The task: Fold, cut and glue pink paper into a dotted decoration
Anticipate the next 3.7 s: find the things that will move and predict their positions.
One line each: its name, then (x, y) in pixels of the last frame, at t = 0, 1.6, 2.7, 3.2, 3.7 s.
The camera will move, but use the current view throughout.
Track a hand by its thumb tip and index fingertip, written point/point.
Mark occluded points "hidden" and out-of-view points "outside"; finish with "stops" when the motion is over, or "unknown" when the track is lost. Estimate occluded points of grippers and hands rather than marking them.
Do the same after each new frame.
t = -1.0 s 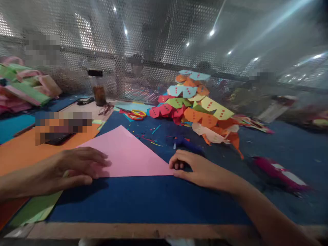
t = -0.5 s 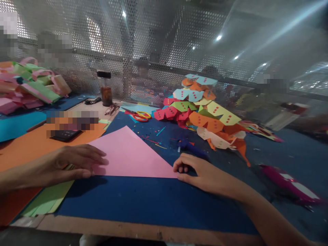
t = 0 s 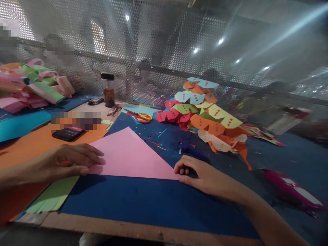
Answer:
pink paper sheet: (128, 157) (127, 159) (118, 161) (113, 159) (135, 145)
blue hot glue gun: (192, 151) (191, 150) (211, 168) stops
left hand: (88, 168)/(100, 167) (119, 143)/(117, 131) (111, 141)/(114, 135) unknown
right hand: (178, 176)/(176, 174) (190, 153)/(191, 149) (217, 171)/(212, 166) (136, 192)/(144, 174) (147, 161)/(148, 165)

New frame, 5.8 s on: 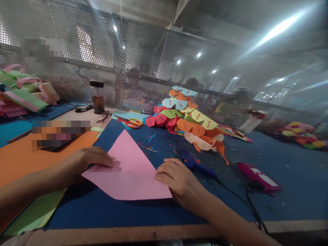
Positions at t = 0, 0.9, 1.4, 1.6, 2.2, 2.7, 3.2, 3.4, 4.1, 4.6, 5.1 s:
pink paper sheet: (129, 172) (133, 158) stops
right hand: (163, 178)/(154, 181) (158, 172)/(160, 173) (157, 172)/(162, 174) (157, 172)/(162, 174) (157, 171)/(161, 173) (158, 171)/(165, 176) stops

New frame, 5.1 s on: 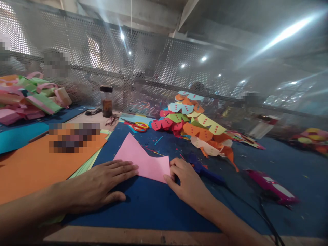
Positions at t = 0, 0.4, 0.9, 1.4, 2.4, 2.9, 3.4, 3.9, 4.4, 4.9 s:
pink paper sheet: (140, 161) (141, 160) (134, 153) (135, 154) (142, 162) (144, 163) (143, 164) (142, 163) stops
left hand: (125, 198)/(140, 172) (125, 198)/(141, 173) (125, 199)/(139, 174) (125, 199)/(139, 174) (127, 191)/(140, 174) (137, 170)/(136, 172) (131, 171)/(137, 171) (124, 169)/(132, 167) (118, 167)/(126, 162) (115, 164)/(121, 159)
right hand: (167, 175)/(174, 182) (171, 168)/(174, 168) (139, 173)/(139, 173) (141, 174)/(140, 173) (177, 185)/(167, 180) stops

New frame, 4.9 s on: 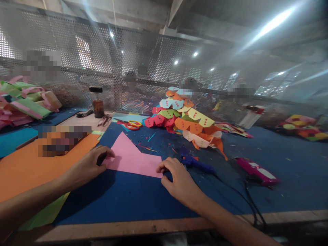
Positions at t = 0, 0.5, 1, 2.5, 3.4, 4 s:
pink paper sheet: (133, 159) (132, 160) (132, 159) (132, 161) (135, 164) (127, 153)
left hand: (108, 162)/(114, 157) (102, 164)/(113, 158) (110, 159)/(114, 157) (126, 146)/(133, 143) (131, 145)/(134, 145) (121, 134)/(118, 136)
right hand: (168, 178)/(158, 173) (167, 177)/(158, 173) (167, 176)/(158, 174) (155, 163)/(148, 156) (162, 154)/(155, 148) (169, 141)/(164, 140)

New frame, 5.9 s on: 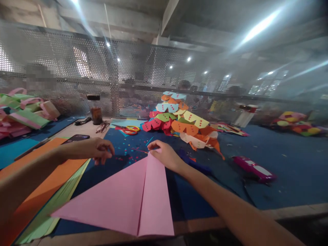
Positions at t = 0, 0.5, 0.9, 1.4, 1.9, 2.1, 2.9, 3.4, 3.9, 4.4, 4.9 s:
pink paper sheet: (131, 200) (126, 203) (124, 209) (122, 211) (120, 212) (120, 212) (119, 213) (118, 213) (122, 205) (116, 209) (111, 207)
left hand: (114, 155)/(113, 156) (136, 173)/(144, 166) (134, 170)/(141, 166) (136, 170)/(142, 167) (136, 170)/(140, 168) (136, 170)/(140, 168) (137, 170)/(141, 168) (136, 169)/(141, 167) (135, 166)/(139, 160) (131, 163)/(136, 157) (138, 166)/(141, 159)
right hand: (152, 151)/(149, 148) (150, 154)/(150, 154) (147, 154)/(145, 153) (150, 157)/(147, 155) (151, 159)/(147, 156) (151, 158)/(147, 156) (150, 158)/(146, 155) (150, 159)/(146, 155) (150, 153)/(148, 151) (149, 144)/(145, 146) (143, 154)/(144, 154)

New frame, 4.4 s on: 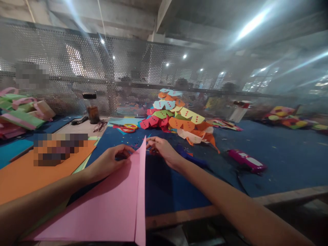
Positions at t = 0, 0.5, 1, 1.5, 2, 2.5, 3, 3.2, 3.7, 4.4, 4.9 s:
pink paper sheet: (117, 204) (112, 202) (120, 179) (120, 169) (130, 152) (129, 151) (127, 148) (127, 148) (129, 149) stops
left hand: (130, 159)/(135, 154) (137, 162)/(140, 155) (129, 154)/(130, 147) (125, 149)/(126, 141) (130, 163)/(132, 157) (129, 161)/(131, 164) (127, 162)/(138, 162) (127, 162)/(138, 162) stops
right hand: (147, 140)/(143, 142) (141, 150)/(142, 151) (152, 144)/(151, 139) (150, 145)/(150, 140) (155, 145)/(154, 139) (146, 152)/(144, 149) (139, 158)/(139, 156) (142, 158)/(140, 156) (153, 156)/(145, 155) (158, 153)/(149, 153) (157, 153)/(149, 153)

